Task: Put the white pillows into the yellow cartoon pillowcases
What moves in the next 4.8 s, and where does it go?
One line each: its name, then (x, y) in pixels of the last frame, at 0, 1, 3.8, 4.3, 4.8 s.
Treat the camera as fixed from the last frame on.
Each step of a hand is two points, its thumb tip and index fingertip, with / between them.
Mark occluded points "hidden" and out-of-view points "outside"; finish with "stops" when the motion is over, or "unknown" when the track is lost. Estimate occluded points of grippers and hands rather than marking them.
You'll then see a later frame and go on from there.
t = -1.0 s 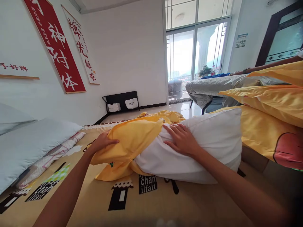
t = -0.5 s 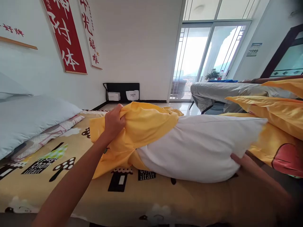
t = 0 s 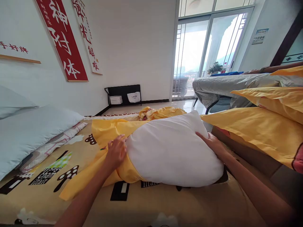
white pillow: (173, 151) (175, 140) (182, 147) (181, 153) (181, 160)
yellow cartoon rabbit pillowcase: (109, 154) (114, 156) (117, 136) (116, 143) (114, 149)
left hand: (120, 140)/(122, 132) (168, 171)/(168, 165) (106, 152)/(105, 151) unknown
right hand: (196, 131)/(198, 132) (154, 153)/(150, 152) unknown

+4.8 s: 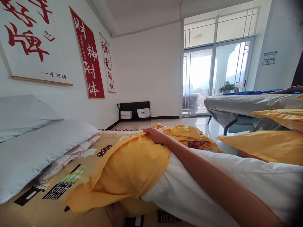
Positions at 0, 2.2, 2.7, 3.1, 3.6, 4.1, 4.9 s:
white pillow: (208, 192) (227, 196) (225, 193) (220, 189) (226, 200) (220, 195) (217, 192)
yellow cartoon rabbit pillowcase: (130, 169) (144, 160) (149, 161) (143, 167) (141, 166) (139, 160) (126, 161)
right hand: (147, 133)/(147, 138) (192, 150)/(194, 155) (194, 149)/(195, 154) (206, 131)/(199, 132) (193, 129)/(186, 129) (175, 135)/(176, 140) (184, 162)/(185, 151)

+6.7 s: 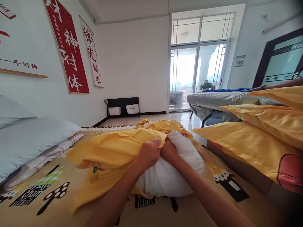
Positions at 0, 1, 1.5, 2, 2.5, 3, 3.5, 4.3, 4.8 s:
white pillow: hidden (171, 176) (169, 172) (173, 172) (176, 172) (173, 174) (162, 177) (167, 187) (166, 197)
yellow cartoon rabbit pillowcase: (114, 158) (107, 156) (111, 154) (116, 152) (123, 155) (115, 160) (119, 162) (124, 168) (132, 162)
left hand: (158, 145)/(159, 147) (152, 132)/(153, 130) (157, 140)/(159, 137) (89, 159)/(74, 152) (104, 151)/(95, 145) (76, 168)/(79, 170) (68, 164)/(73, 165) unknown

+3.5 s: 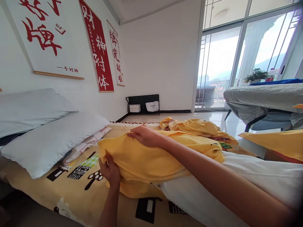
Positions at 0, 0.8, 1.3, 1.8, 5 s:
white pillow: (218, 192) (225, 206) (231, 222) hidden hidden
yellow cartoon rabbit pillowcase: (154, 161) (160, 168) (171, 164) (164, 191) (161, 181)
right hand: (127, 134)/(137, 140) (138, 141)/(140, 145) (149, 128)/(152, 134) (145, 205)/(150, 203) (198, 182)/(202, 190)

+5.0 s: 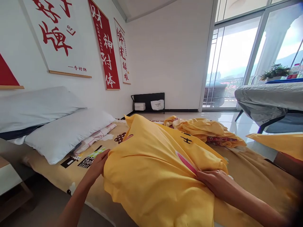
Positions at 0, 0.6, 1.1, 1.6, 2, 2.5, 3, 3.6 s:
yellow cartoon rabbit pillowcase: (161, 173) (160, 176) (167, 150) (188, 168) (184, 168) (174, 166) (169, 167) (167, 176)
left hand: (114, 152)/(111, 156) (127, 145)/(123, 140) unknown
right hand: (197, 177)/(200, 184) (172, 147)/(172, 148) (196, 60)/(206, 75) (207, 111)/(218, 114) (199, 121)/(203, 124) (193, 121)/(195, 124) (150, 156)/(155, 158) (163, 144)/(169, 147)

